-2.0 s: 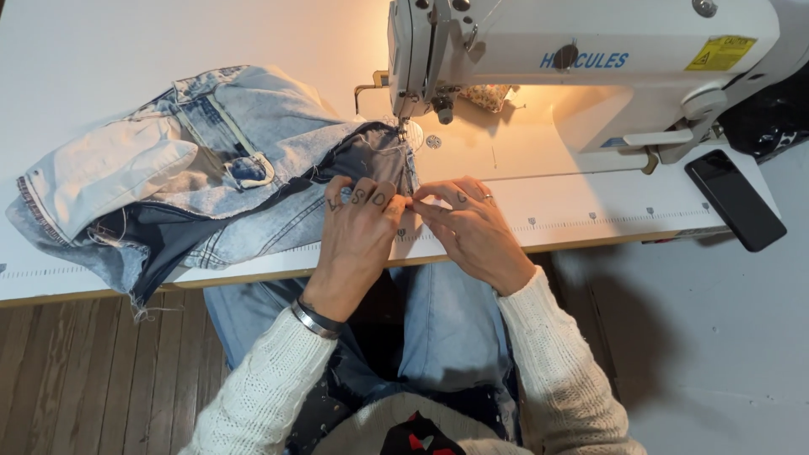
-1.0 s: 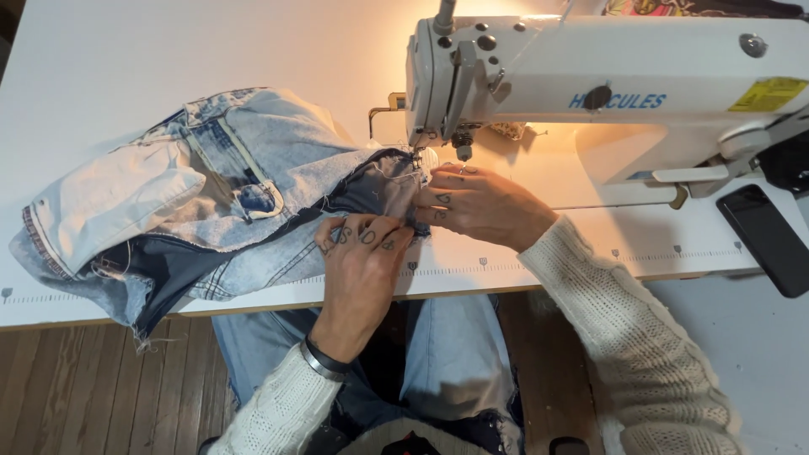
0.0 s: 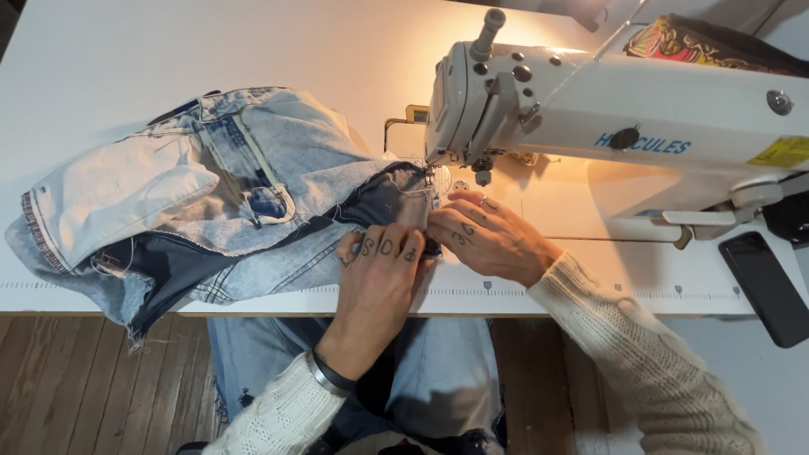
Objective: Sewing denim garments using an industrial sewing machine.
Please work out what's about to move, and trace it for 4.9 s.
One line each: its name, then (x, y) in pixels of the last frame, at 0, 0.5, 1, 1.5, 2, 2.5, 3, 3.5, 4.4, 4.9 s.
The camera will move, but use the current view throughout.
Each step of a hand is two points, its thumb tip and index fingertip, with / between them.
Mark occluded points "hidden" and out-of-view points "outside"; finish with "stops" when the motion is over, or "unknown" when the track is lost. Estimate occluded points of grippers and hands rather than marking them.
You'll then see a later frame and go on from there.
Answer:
light blue denim garment with navy panels: (225, 205) (226, 205) (224, 208) (248, 206) (251, 210) (252, 210) (259, 207) (263, 209) (260, 211) (262, 204)
left hand: (434, 251)/(420, 244) (437, 248)/(418, 247) (419, 223)/(415, 233) (420, 224)/(414, 229) (433, 202)/(411, 206) (414, 189)/(399, 193) (424, 208)/(410, 203) (420, 206)/(415, 203) (426, 201)/(411, 205) (426, 212)/(409, 209)
right hand: (432, 230)/(430, 224) (435, 227)/(429, 224) (444, 262)/(440, 252) (439, 267)/(435, 241) (442, 272)/(438, 253) (440, 271)/(440, 250) (434, 289)/(444, 256) (434, 288)/(442, 256) (440, 288)/(436, 250) (444, 286)/(434, 246)

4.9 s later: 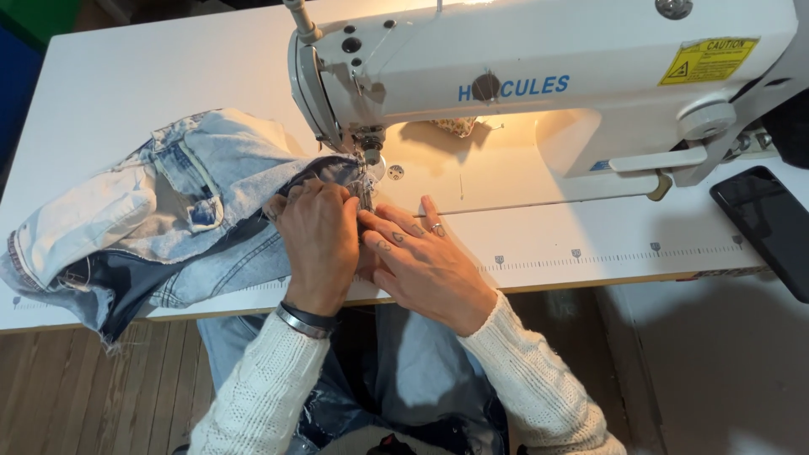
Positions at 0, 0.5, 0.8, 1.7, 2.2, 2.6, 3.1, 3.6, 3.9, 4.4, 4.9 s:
light blue denim garment with navy panels: (181, 220) (181, 218) (181, 219) (180, 224) (169, 226) (166, 226) (168, 223) (159, 223) (166, 223) (161, 224) (159, 224)
left hand: (363, 203)/(346, 203) (367, 194)/(348, 199) (371, 199)/(349, 206) (381, 212)/(365, 219) (359, 250)/(368, 221) (356, 253)/(342, 224) (338, 257)/(341, 244) (331, 243)/(342, 260) (340, 250)/(347, 241) (346, 261)/(346, 240) (340, 241)/(347, 250)
right hand: (381, 275)/(363, 237) (369, 281)/(366, 234) (368, 283)/(364, 233) (373, 284)/(377, 249) (379, 268)/(370, 245) (382, 237)/(369, 223) (369, 225)/(366, 222) (358, 221)/(364, 223) (376, 229)/(366, 229) (369, 224)/(353, 218) (355, 225)/(370, 220)

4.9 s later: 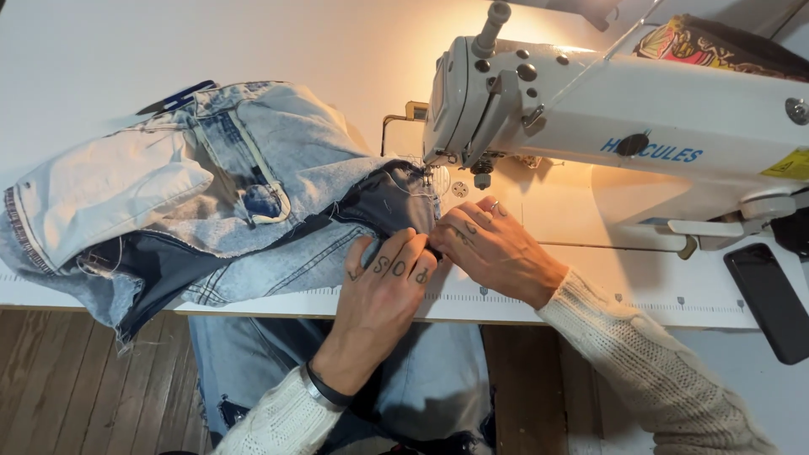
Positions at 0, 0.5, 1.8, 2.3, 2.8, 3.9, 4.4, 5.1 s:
light blue denim garment with navy panels: (217, 202) (224, 204) (228, 210) (232, 210) (231, 207) (239, 212) (258, 213) (255, 218)
left hand: (424, 256)/(428, 266) (416, 261)/(430, 268) (422, 257)/(436, 262) (418, 259)/(428, 263) (423, 259)/(439, 255) (449, 229)/(410, 203) (430, 215)/(413, 214) (420, 228)/(403, 225)
right hand: (436, 241)/(447, 238) (449, 250)/(450, 252) (439, 241)/(438, 242) (451, 241)/(450, 242) (453, 240)/(456, 247) (491, 244)/(473, 245) (473, 261)/(465, 258) (470, 269)/(461, 257)

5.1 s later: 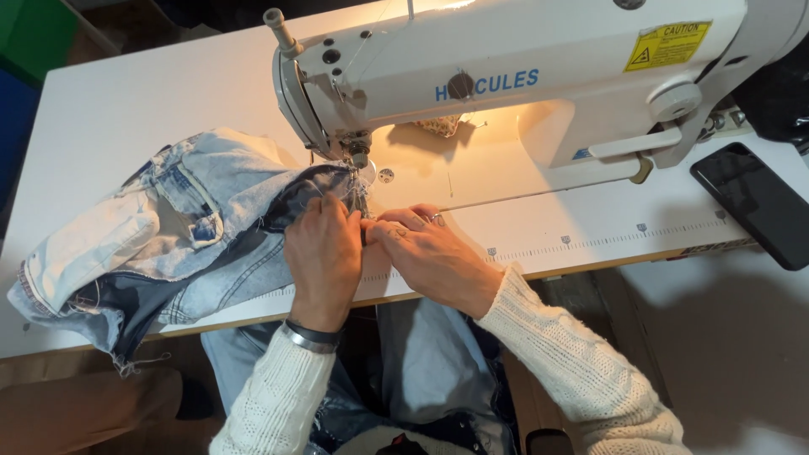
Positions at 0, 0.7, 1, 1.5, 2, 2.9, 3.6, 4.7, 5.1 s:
light blue denim garment with navy panels: (183, 238) (191, 229) (195, 233) (190, 229) (188, 224) (184, 230) (185, 228) (197, 221) (193, 221)
left hand: (361, 216)/(341, 217) (364, 217)/(348, 219) (368, 219)/(359, 223) (366, 218)/(360, 233) (373, 248)/(376, 234) (359, 243)/(364, 231) (356, 239)/(361, 234) (353, 203)/(364, 202) (344, 193)/(361, 189)
right hand: (391, 241)/(379, 232) (390, 237)/(378, 226) (389, 239)/(378, 238) (382, 245)/(378, 244) (393, 243)/(376, 241) (383, 235)/(367, 234) (383, 233)/(369, 231) (380, 198)/(369, 195) (379, 199)/(365, 193)

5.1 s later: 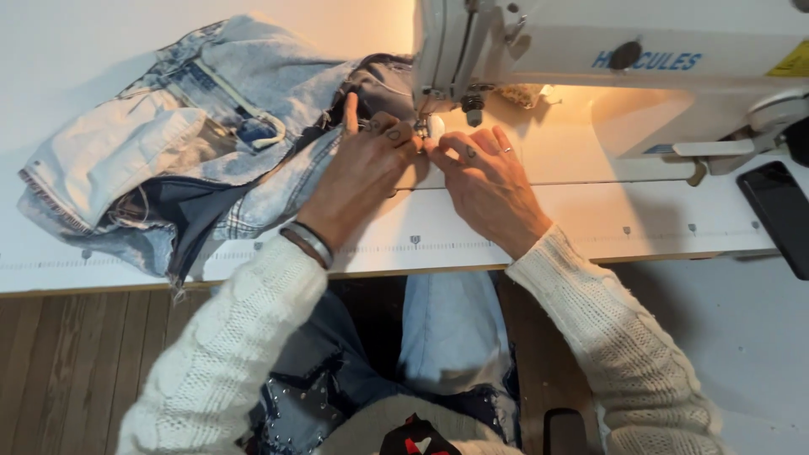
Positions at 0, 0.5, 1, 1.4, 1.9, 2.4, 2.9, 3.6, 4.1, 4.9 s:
light blue denim garment with navy panels: (221, 145) (225, 115) (219, 103) (220, 112) (213, 128) (206, 132) (187, 148) (94, 168) (106, 188) (24, 369)
left hand: (397, 144)/(415, 144) (411, 131)/(411, 132) (417, 122)/(411, 123) (413, 135)/(410, 136) (397, 154)/(403, 141) (406, 156)/(415, 129) (373, 178)/(369, 174) (263, 276)/(269, 247) (287, 264)/(310, 247) outside
right hand: (445, 159)/(430, 150) (469, 190)/(444, 166) (509, 167)/(509, 135) (487, 199)/(479, 152) (486, 195)/(496, 149) (468, 189)/(457, 162) (433, 216)/(419, 195) (353, 280)/(368, 284) (387, 232)/(391, 255) (239, 374)/(184, 267)

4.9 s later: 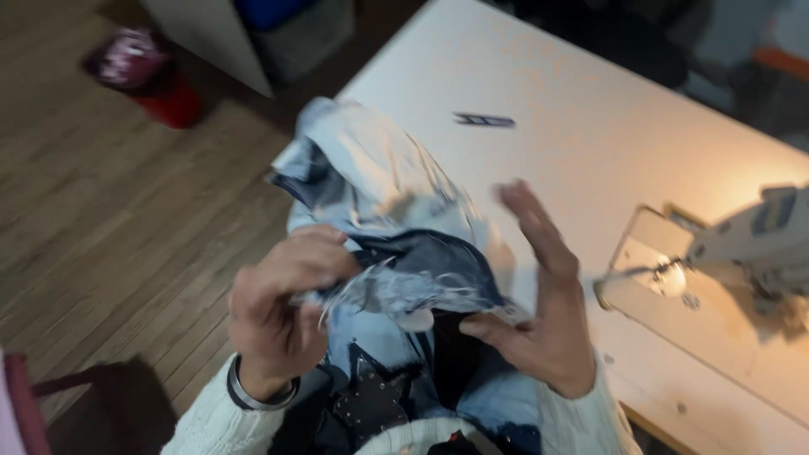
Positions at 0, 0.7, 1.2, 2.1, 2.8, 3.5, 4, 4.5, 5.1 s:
light blue denim garment with navy panels: (392, 221) (311, 338) (322, 301) (286, 285) (286, 314) (373, 275) (402, 219) (430, 234) (384, 200)
left hand: (325, 294)/(322, 271) (114, 270)/(129, 253) (286, 366)/(259, 289) (319, 325)/(311, 296) (270, 347)/(251, 329) (283, 203)/(295, 186) (350, 291)/(285, 270) (318, 293)/(319, 259) (293, 160)/(313, 134)
right hand: (460, 320)/(516, 225) (353, 216)/(349, 214) (285, 172)/(297, 172) unknown

